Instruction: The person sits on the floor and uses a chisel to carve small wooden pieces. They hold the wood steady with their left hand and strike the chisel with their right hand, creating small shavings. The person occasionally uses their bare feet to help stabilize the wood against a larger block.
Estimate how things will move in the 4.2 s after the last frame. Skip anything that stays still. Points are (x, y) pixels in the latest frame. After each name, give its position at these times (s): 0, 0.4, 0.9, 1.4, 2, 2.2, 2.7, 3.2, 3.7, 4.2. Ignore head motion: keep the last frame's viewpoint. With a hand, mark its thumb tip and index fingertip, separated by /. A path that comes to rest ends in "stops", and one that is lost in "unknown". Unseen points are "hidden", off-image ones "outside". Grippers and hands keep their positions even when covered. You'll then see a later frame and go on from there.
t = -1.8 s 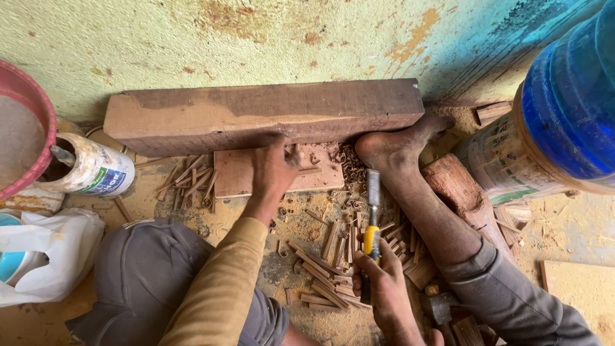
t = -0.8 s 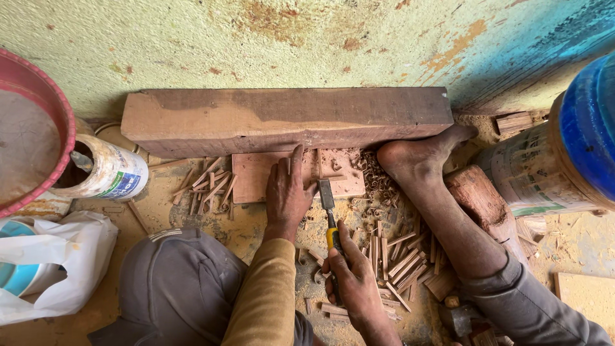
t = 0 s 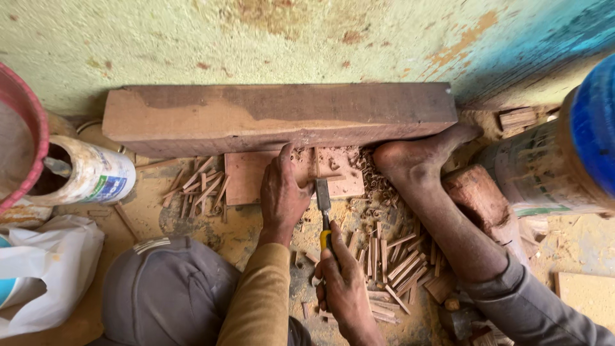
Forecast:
chisel with yellow and black handle: (326, 235) (323, 214) (324, 217) (362, 217) (342, 243) (337, 243) (325, 225) (323, 206) (344, 210) (335, 242)
left hand: (315, 180)/(286, 139) (322, 173)/(285, 140) (322, 176)/(285, 139) (312, 177)/(310, 164) (319, 184)/(295, 161) (317, 185)/(293, 154) (318, 184)/(291, 148) stops
right hand: (326, 250)/(338, 222) (326, 228)/(332, 203) (325, 218)/(327, 196) (367, 233)/(371, 201) (344, 254)/(351, 228) (338, 255)/(343, 227) (325, 236)/(333, 212) (320, 213)/(330, 187) (347, 215)/(347, 190) (338, 250)/(344, 226)

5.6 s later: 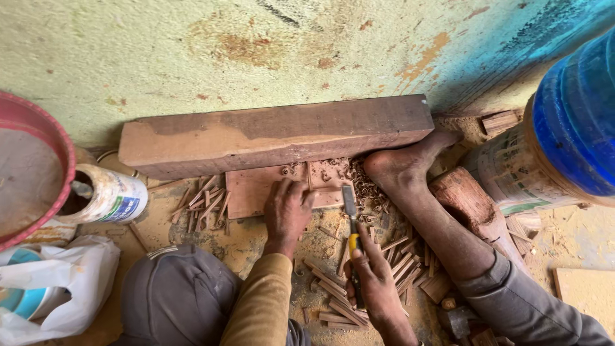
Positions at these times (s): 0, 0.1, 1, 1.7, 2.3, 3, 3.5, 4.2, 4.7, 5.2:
chisel with yellow and black handle: (355, 240) (350, 241) (322, 234) (317, 210) (359, 236) (335, 243) (321, 238) (319, 218) (355, 223) (383, 260)
small thin wooden stick: (308, 176) (310, 177) (316, 178) (310, 170) (309, 175) (313, 177) (315, 178) (312, 175) (313, 179) (296, 161)
left hand: (314, 194)/(302, 187) (316, 196)/(299, 182) (317, 191)/(289, 165) (310, 188)/(283, 159) (312, 190)/(305, 184) (318, 198)/(295, 176) (310, 198)/(289, 166) (317, 190)/(286, 165) (318, 199)/(289, 167) (284, 168)/(283, 158)
right hand: (355, 249)/(364, 229) (352, 252)/(359, 227) (318, 243)/(327, 218) (317, 219)/(321, 198) (360, 242)/(367, 217) (335, 250)/(343, 228) (320, 246)/(329, 221) (321, 227)/(326, 206) (359, 231)/(362, 206) (384, 267)/(389, 242)

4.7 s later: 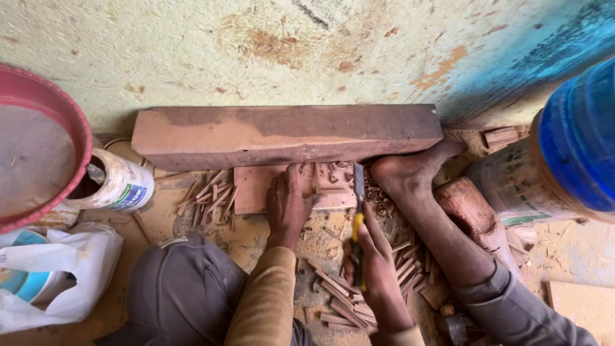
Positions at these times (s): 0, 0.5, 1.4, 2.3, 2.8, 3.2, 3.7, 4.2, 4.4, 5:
chisel with yellow and black handle: (358, 222) (385, 260) (393, 263) (470, 259) (460, 254) (447, 252) (431, 252) (421, 254) (419, 255) (410, 255)
small thin wooden stick: (316, 178) (302, 158) (300, 201) hidden hidden hidden hidden hidden hidden hidden
small thin wooden stick: hidden hidden hidden hidden (379, 249) (359, 201) (333, 181) (330, 188) (331, 190) (314, 174)
left hand: (320, 198)/(293, 164) (289, 165)/(289, 155) (294, 183)/(287, 169) (339, 281)/(340, 278) (371, 265)/(371, 254) (353, 219)/(355, 211) (329, 203)/(328, 185) (337, 201)/(327, 165) (322, 190)/(321, 171) (310, 187)/(307, 178)
right hand: (363, 230)/(366, 206) (387, 266)/(391, 242) (394, 270)/(399, 242) (460, 274)/(457, 252) (452, 267)/(448, 252) (439, 264)/(433, 249) (421, 265)/(418, 259) (411, 268)/(407, 262) (411, 269)/(406, 261) (401, 269)/(397, 258)

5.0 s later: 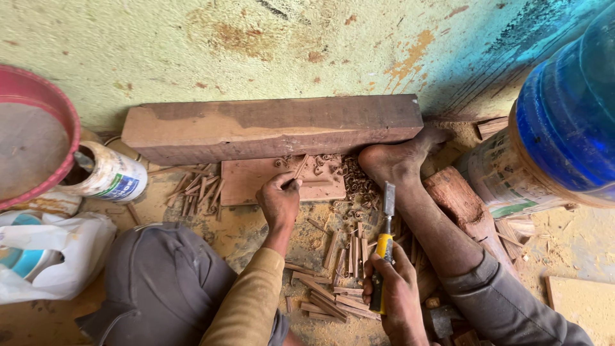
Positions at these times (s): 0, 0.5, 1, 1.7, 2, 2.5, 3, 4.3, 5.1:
chisel with yellow and black handle: (385, 243) (368, 243) (356, 245) (353, 244) (352, 244) (347, 241) (316, 237) (308, 218) (310, 223)
left hand: (297, 181)/(294, 173) (300, 183)/(298, 180) (307, 186)/(298, 181) (301, 182)/(299, 180) (306, 183)/(299, 186) (311, 191)/(291, 174) (305, 192)/(284, 167) (305, 186)/(275, 162) (310, 182)/(276, 158)
right hand: (374, 257)/(373, 247) (358, 254)/(359, 244) (346, 255)/(348, 248) (344, 254)/(345, 249) (342, 253)/(345, 247) (337, 255)/(350, 239) (312, 252)/(324, 223) (306, 225)/(314, 200) (308, 224)/(313, 200)

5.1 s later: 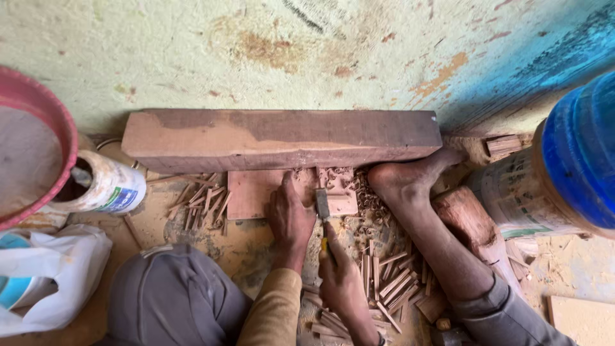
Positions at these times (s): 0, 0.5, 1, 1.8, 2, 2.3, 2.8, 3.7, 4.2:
chisel with yellow and black handle: (326, 241) (329, 215) (359, 231) (371, 250) (369, 249) (366, 251) (367, 252) (357, 253) (334, 256)
small thin wooden stick: (320, 182) (316, 174) (314, 178) (315, 187) (323, 188) (323, 190) (320, 188) (306, 184) (308, 185)
left hand: (322, 195)/(287, 169) (310, 196)/(287, 166) (314, 195)/(303, 168) (303, 172)/(301, 165) (314, 175)/(314, 165) (317, 171)/(316, 165) (303, 183)/(303, 178) (313, 203)/(297, 182) (314, 204)/(288, 179)
right hand: (324, 243)/(328, 216) (326, 218)/(333, 194) (355, 239)/(364, 213) (369, 256)/(379, 228) (364, 257)/(375, 228) (361, 259)/(373, 230) (364, 262)/(376, 231) (352, 271)/(364, 238) (332, 274)/(341, 242)

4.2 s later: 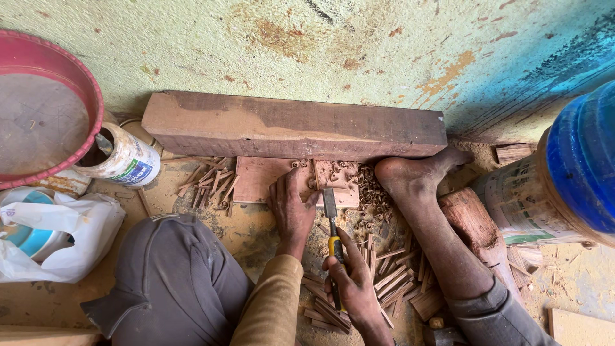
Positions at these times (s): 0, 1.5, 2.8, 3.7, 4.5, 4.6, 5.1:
chisel with yellow and black handle: (334, 244) (318, 244) (347, 214) (323, 230) (323, 207) (325, 234) (321, 223)
left hand: (320, 194)/(297, 167) (322, 193)/(282, 164) (325, 190)/(285, 160) (318, 184)/(283, 155) (319, 186)/(286, 155) (319, 186)/(288, 155) (318, 186)/(291, 153)
right hand: (331, 260)/(342, 232) (313, 249)/(334, 225) (344, 225)/(356, 200) (319, 239)/(331, 216) (319, 210)/(324, 187) (324, 225)/(331, 204) (319, 225)/(326, 202)

